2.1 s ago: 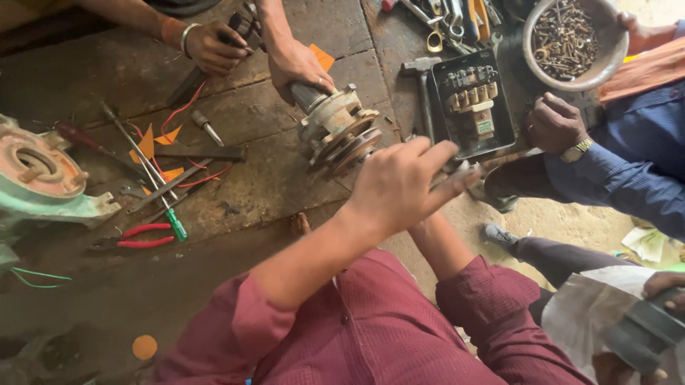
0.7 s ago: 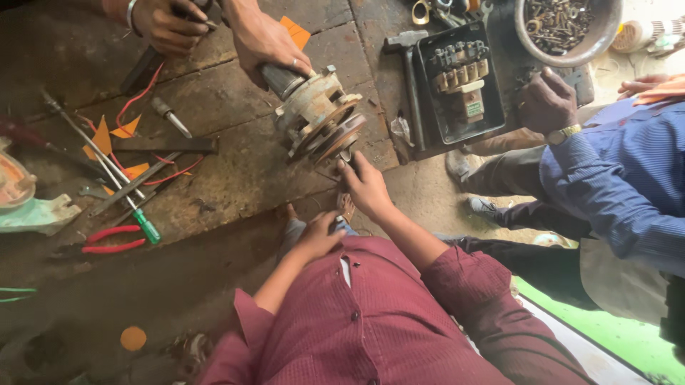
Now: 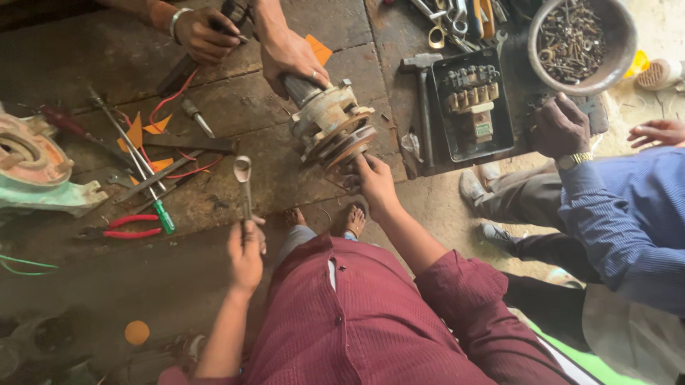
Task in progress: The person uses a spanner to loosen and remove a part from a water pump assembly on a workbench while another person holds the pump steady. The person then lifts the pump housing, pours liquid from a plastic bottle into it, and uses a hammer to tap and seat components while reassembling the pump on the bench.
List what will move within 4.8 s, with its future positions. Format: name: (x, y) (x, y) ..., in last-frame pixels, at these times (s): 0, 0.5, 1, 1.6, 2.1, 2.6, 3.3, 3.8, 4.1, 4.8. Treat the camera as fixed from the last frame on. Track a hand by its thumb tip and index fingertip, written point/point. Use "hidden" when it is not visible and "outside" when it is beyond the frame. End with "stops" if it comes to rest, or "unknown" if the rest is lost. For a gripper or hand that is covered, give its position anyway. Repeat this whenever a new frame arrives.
steel ring spanner: (246, 200) (213, 201) (158, 156) (152, 168) stops
pump rotor assembly with rusty impeller: (331, 124) (330, 119) (331, 126) (331, 126) (336, 121) (340, 128) (358, 137) (337, 87) (290, 42) (277, 3)
left hand: (250, 224)/(263, 225) (219, 221)/(229, 218) (169, 177)/(154, 160) (208, 169)/(187, 142) (318, 150)/(307, 108) (331, 141)/(316, 111) (374, 143)/(342, 112) (306, 37)/(298, 47) outside/(255, 10) outside
right hand: (358, 152)/(348, 159) (359, 164)/(364, 156) (271, 172)/(281, 154) (333, 214)/(339, 202) (347, 206)/(391, 171) (335, 184)/(401, 132) (345, 196)/(420, 138) (326, 159)/(410, 39) (297, 119)/outside (273, 72)/outside

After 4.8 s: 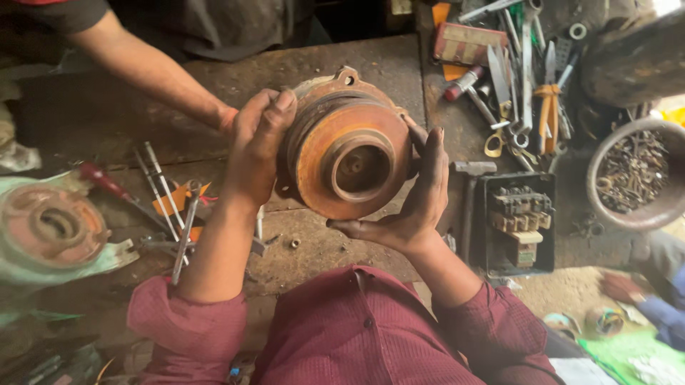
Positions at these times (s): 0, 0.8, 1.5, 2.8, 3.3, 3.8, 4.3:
pump rotor assembly with rusty impeller: (349, 152) (386, 189) (354, 196) (352, 236) (312, 271) (308, 287) (338, 293)
left hand: (286, 99)/(294, 116) (323, 135)/(339, 145) (303, 106)/(331, 117) (370, 294)/(309, 209) (295, 268)/(259, 191) (273, 273)/(284, 208) (324, 328)/(312, 247)
right hand: (334, 218)/(444, 132) (342, 246)/(457, 174) (333, 267)/(443, 190) (395, 220)/(382, 147) (353, 319)/(338, 248) outside/(342, 315) (386, 295)/(369, 243)

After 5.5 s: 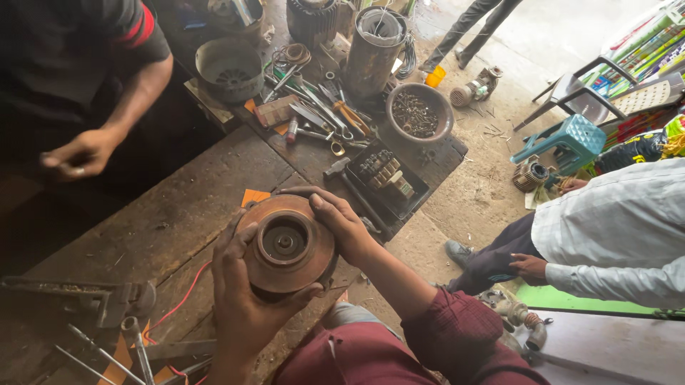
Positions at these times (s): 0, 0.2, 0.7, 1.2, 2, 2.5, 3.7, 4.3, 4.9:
pump rotor assembly with rusty impeller: (285, 246) (288, 246) (282, 248) (270, 257) (273, 253) (267, 252) (272, 248) (269, 244) (282, 254)
hammer: (354, 190) (354, 190) (354, 190) (354, 190) (354, 190) (354, 190) (360, 187) (355, 190) (408, 218)
left hand: (322, 289)/(248, 225) (324, 291)/(253, 226) (319, 292)/(252, 229) (307, 307)/(242, 232) (305, 298)/(234, 234) (296, 292)/(220, 235) (317, 273)/(257, 210) (307, 280)/(255, 211) (315, 294)/(270, 220)
right hand: (316, 198)/(286, 193) (319, 200)/(289, 194) (311, 202)/(285, 196) (295, 213)/(269, 201) (310, 212)/(286, 196) (363, 250)/(364, 228) (367, 219)/(370, 211) (343, 240)/(340, 240) (405, 270)/(400, 223)

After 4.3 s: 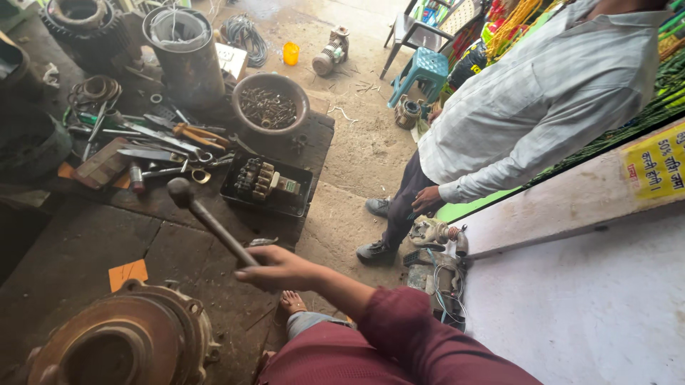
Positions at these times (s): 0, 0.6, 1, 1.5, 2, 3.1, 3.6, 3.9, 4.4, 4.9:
pump rotor assembly with rusty impeller: (120, 342) (142, 344) (151, 334) (139, 352) (141, 352) (153, 333) (148, 338) (150, 339) (136, 340) (142, 341)
hammer: (211, 222) (246, 245) (247, 239) (166, 236) (112, 325) (195, 328) (175, 345) (179, 346) (130, 343) (94, 295)
left hand: (191, 350)/(81, 315) (206, 360)/(107, 315) (230, 352)/(61, 345) (221, 366)/(46, 362) (222, 365)/(48, 362) (222, 343)/(76, 323) (216, 351)/(51, 339) (213, 358)/(41, 351) (210, 363)/(50, 347) (221, 360)/(45, 354)
right hand: (234, 273)/(235, 271) (292, 280)/(268, 236) (302, 259)/(272, 224) (245, 273)/(215, 257) (236, 286)/(188, 262) (276, 338)/(209, 308) (280, 329)/(210, 313) (286, 328)/(227, 315) (255, 319)/(198, 295) (237, 282)/(204, 269)

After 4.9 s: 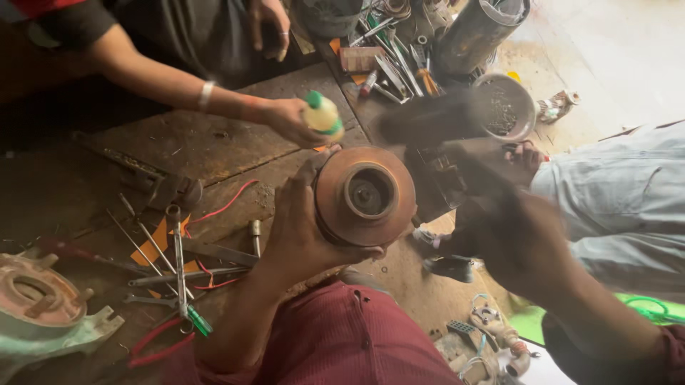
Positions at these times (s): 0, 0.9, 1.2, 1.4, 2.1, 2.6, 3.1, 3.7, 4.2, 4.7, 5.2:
pump rotor assembly with rusty impeller: (364, 198) (367, 210) (369, 206) (357, 198) (350, 184) (350, 177) (355, 175) (365, 214) stops
hammer: (455, 144) (424, 186) (401, 171) (413, 222) stops
plastic bottle with green cap: (322, 118) (322, 118) (322, 118) (322, 118) (453, 84) (468, 119) (436, 120) (424, 179) (438, 173) (454, 165) (452, 168)
left hand: (379, 259)/(321, 152) (380, 270)/(325, 165) (381, 267)/(329, 158) (371, 259)/(320, 150) (367, 242)/(311, 144) (366, 233)/(311, 135) (367, 230)/(321, 127) (393, 161)/(391, 130) (418, 165)/(397, 139) (413, 171)/(413, 129) (403, 172)/(421, 123)
right hand: (450, 221)/(438, 190) (432, 206)/(431, 172) (399, 207)/(400, 176) (379, 173)/(395, 136) (426, 105)/(457, 41) (438, 144)/(440, 98) (407, 142)/(417, 98) (413, 206)/(421, 137) (415, 202)/(438, 140) (424, 194)/(445, 132) (420, 189)/(434, 124)

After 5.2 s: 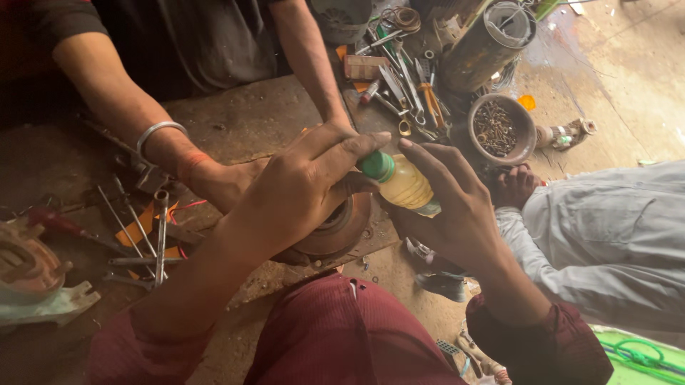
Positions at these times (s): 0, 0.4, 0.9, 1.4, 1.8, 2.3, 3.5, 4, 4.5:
pump rotor assembly with rusty impeller: (334, 227) (334, 227) (334, 227) (320, 206) (323, 203) stops
plastic bottle with green cap: (415, 187) (396, 193) (397, 188) (393, 180) (393, 179) (402, 173) (419, 162) (429, 168) (443, 173)
left hand: (367, 186)/(385, 139) (354, 190)/(360, 147) (321, 210)/(304, 155) (321, 258)/(276, 174) (327, 257)/(281, 174) stops
right hand: (388, 204)/(403, 141) (377, 212)/(369, 156) (380, 222)/(349, 174) (371, 219)/(322, 190) (361, 233)/(315, 195) (352, 247)/(310, 199) (350, 249)/(304, 195) (394, 214)/(326, 192) (411, 220)/(337, 192)

